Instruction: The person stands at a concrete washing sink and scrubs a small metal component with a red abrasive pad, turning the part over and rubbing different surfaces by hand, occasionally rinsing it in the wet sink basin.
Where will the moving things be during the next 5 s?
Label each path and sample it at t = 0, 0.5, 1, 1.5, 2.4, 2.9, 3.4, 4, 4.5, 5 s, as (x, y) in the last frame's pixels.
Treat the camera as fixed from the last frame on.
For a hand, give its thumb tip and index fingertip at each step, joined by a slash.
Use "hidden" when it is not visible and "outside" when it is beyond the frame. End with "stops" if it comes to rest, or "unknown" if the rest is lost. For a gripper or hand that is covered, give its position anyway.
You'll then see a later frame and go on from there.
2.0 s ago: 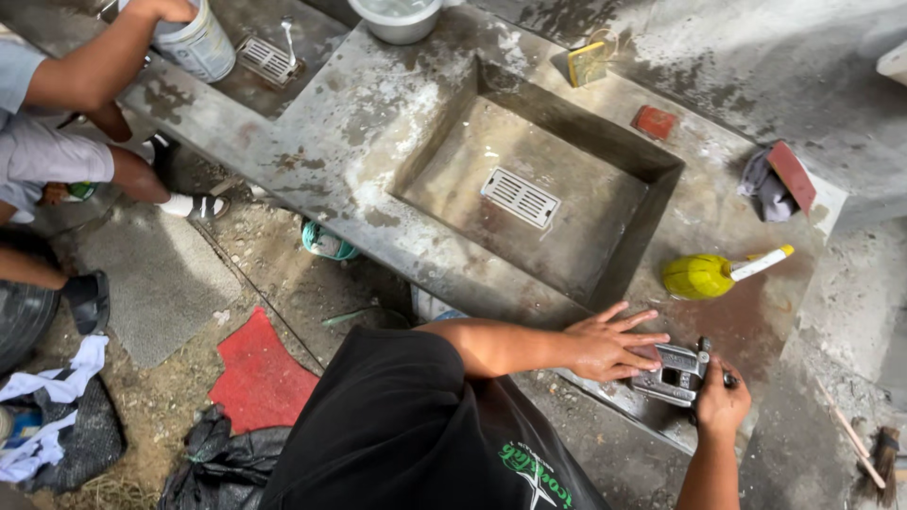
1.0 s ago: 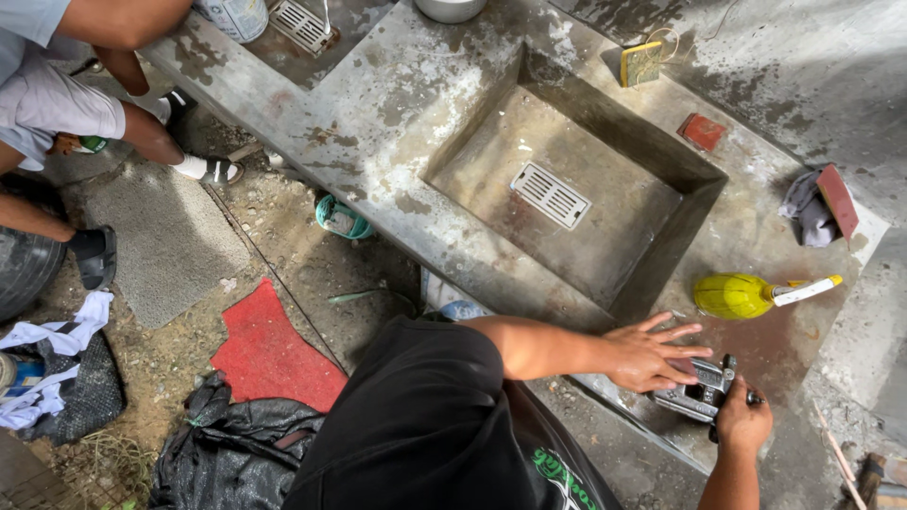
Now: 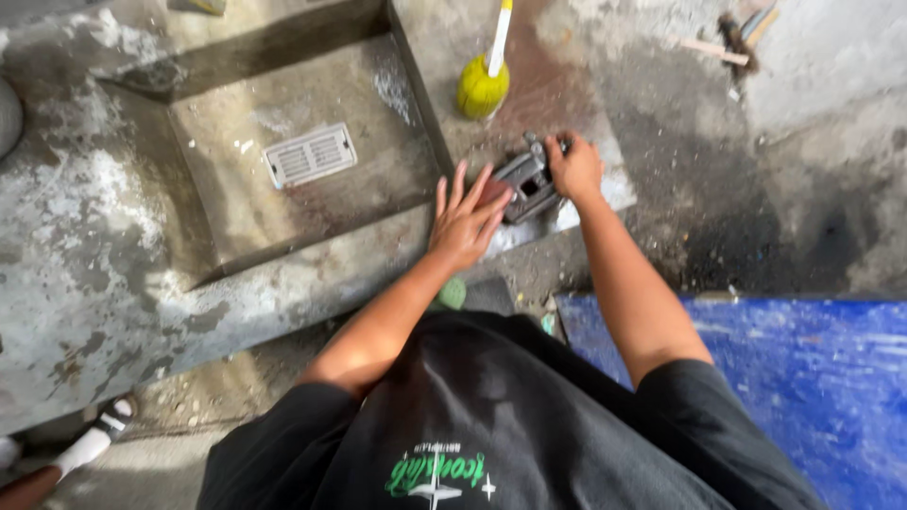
grey metal brake caliper: (527, 183) (541, 178) (552, 190) (554, 180) (541, 214) (531, 236) (531, 243) (538, 251) stops
red abrasive pad: (493, 193) (513, 174) (521, 200) (524, 182) (516, 221) (504, 249) (506, 261) (514, 260) (516, 258) (525, 239)
left hand: (505, 208)/(515, 186) (517, 206)/(528, 187) (532, 219)/(541, 199) (533, 203)/(543, 183) (522, 246)/(531, 228) (515, 261)/(524, 242) (516, 274)/(523, 255) (523, 273)/(530, 254) (525, 277)/(533, 259) (529, 259)/(538, 242)
right hand: (543, 129)/(553, 130) (554, 133)/(562, 134) (570, 144)/(576, 144) (570, 135)/(575, 135) (557, 176)/(562, 176) (546, 196)/(552, 193) (545, 205)/(551, 200) (549, 215)/(557, 211) stops

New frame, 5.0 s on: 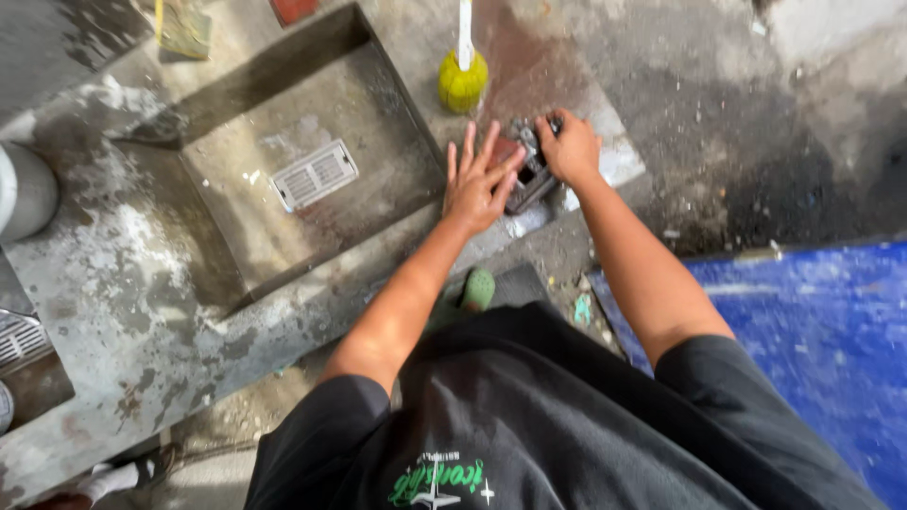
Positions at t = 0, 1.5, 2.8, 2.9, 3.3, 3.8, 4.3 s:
grey metal brake caliper: (529, 167) (544, 163) (555, 185) (555, 186) (556, 190) (562, 194) (560, 199)
red abrasive pad: (505, 152) (507, 158) (524, 178) (535, 162) (531, 171) (540, 171) (539, 176)
left hand: (511, 177)/(522, 154) (515, 175)/(526, 157) (540, 192)/(547, 171) (545, 184)/(552, 163) (544, 191)/(549, 168) (550, 193)/(556, 168) (548, 201)/(553, 179)
right hand: (535, 116)/(544, 118) (556, 113)/(558, 116) (564, 132)/(573, 135) (561, 136)/(571, 138) (564, 137)/(573, 139) (572, 142)/(577, 143) (570, 146)/(576, 148)

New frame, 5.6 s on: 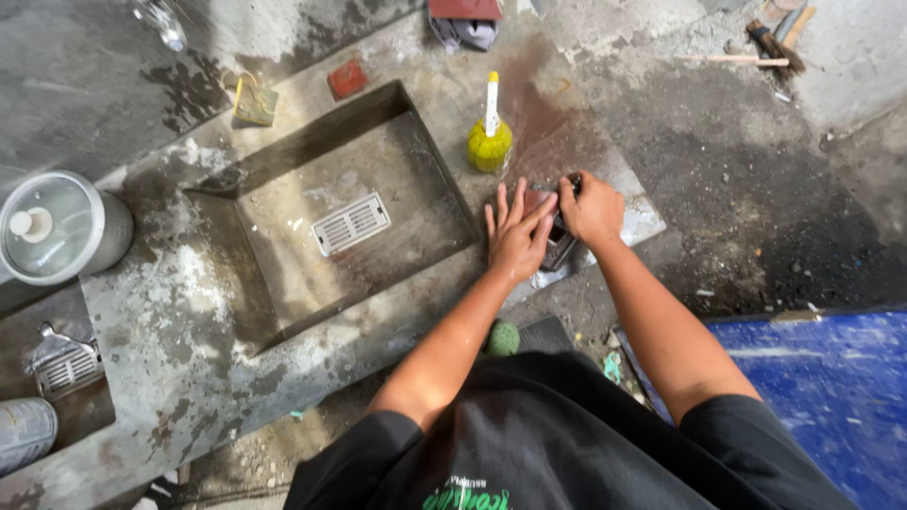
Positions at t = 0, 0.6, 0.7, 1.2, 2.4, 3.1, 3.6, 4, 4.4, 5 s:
red abrasive pad: (536, 204) (519, 233) (514, 238) (518, 231) (507, 244) (531, 212) (531, 213) (528, 218) (524, 266) (518, 248)
left hand: (545, 226)/(550, 204) (532, 251)/(537, 226) (530, 255)/(535, 230) (531, 250)/(537, 225) (521, 259)/(525, 236) (540, 235)/(546, 212) (539, 238)/(547, 214) (537, 240)/(545, 217) (536, 283)/(542, 258) (525, 268)/(530, 248)

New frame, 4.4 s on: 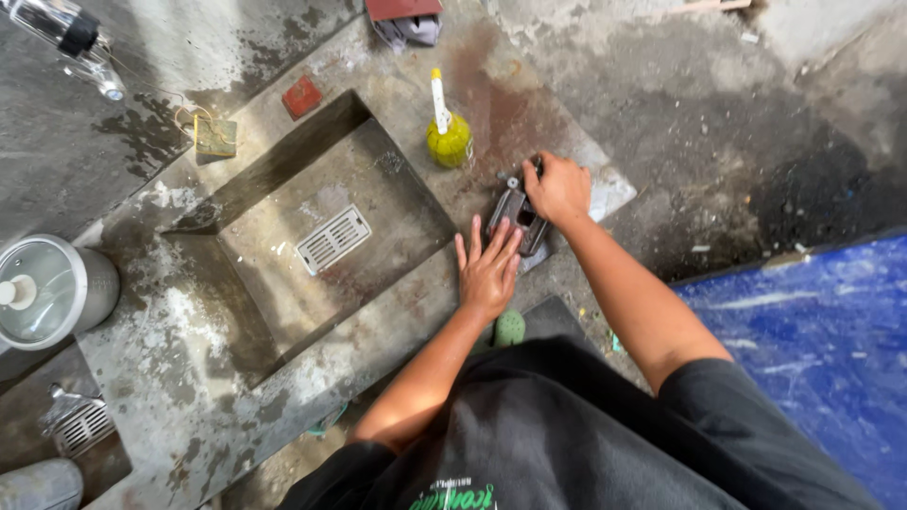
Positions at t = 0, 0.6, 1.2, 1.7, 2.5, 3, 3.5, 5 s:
red abrasive pad: (503, 241) (494, 224) (498, 202) (495, 203) (489, 227) (499, 213) (503, 201) (498, 205)
left hand: (518, 256)/(520, 230) (505, 243)/(507, 222) (500, 230)/(504, 205) (503, 221)/(508, 197) (492, 237)/(500, 217) (497, 233)/(505, 212) (504, 224)/(512, 205) (506, 227)/(513, 206)

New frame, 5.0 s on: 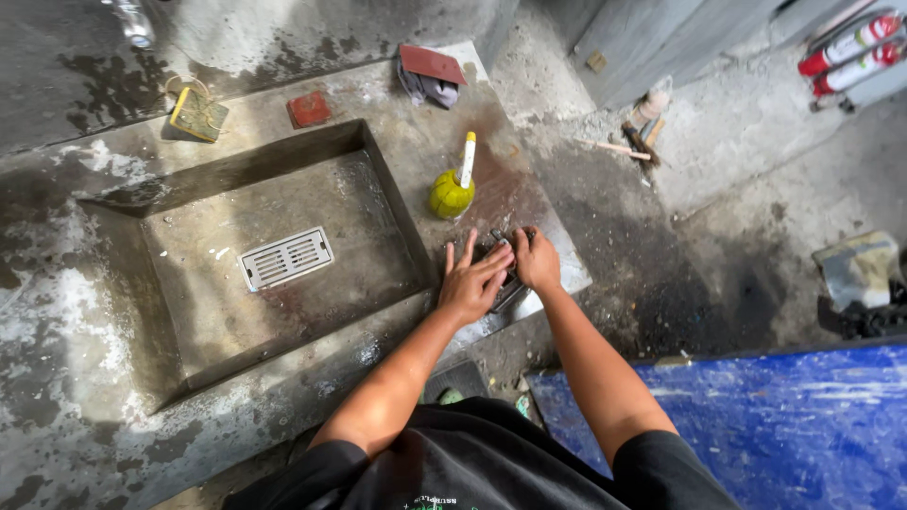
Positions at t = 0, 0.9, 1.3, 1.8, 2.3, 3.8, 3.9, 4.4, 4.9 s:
grey metal brake caliper: (507, 271) (505, 271) (499, 268) (497, 268) (497, 269) (488, 275) stops
red abrasive pad: (499, 254) (491, 258) (480, 270) (481, 264) (485, 261) (467, 278) (481, 268) stops
left hand: (503, 276)/(511, 258) (495, 280)/(504, 259) (481, 286)/(491, 267) (483, 281)/(493, 261) (483, 284)/(492, 264) (474, 291)/(483, 272) (479, 286)/(489, 269) (487, 280)/(498, 263) (481, 286)/(490, 268)

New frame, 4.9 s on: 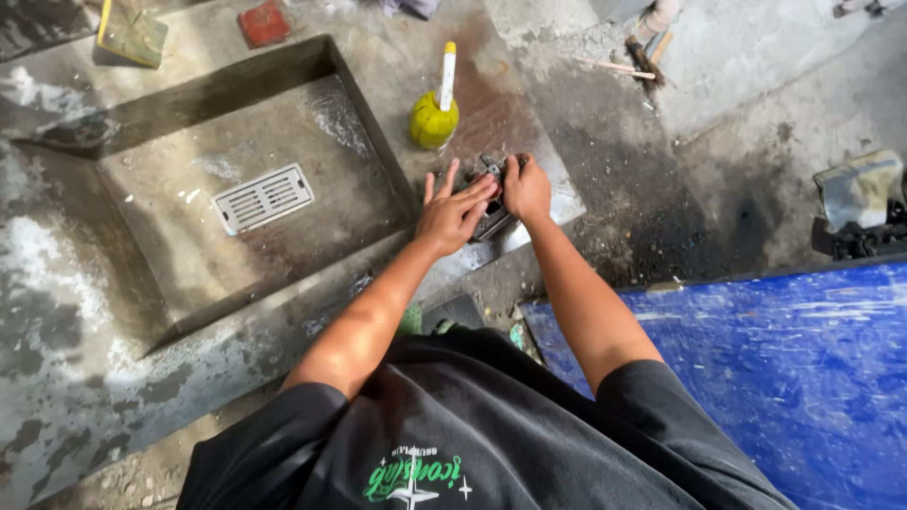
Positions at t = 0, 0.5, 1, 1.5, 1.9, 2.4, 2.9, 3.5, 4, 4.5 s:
red abrasive pad: (483, 186) (478, 194) (460, 215) (479, 199) (477, 200) (480, 198) (484, 197) (467, 217) (484, 202) (490, 194)
left hand: (480, 211)/(490, 191) (474, 212)/(485, 194) (466, 221)/(475, 204) (476, 217)/(485, 200) (475, 218)/(483, 199) (476, 221)/(485, 204) (480, 217)/(491, 200) (471, 225)/(481, 206) (477, 222)/(486, 204) (483, 219)/(492, 201)
right hand: (510, 152)/(514, 157) (510, 155)/(514, 161) (509, 155)/(512, 163) (510, 158)/(514, 163) (509, 160)/(511, 165) (509, 166)/(511, 172) stops

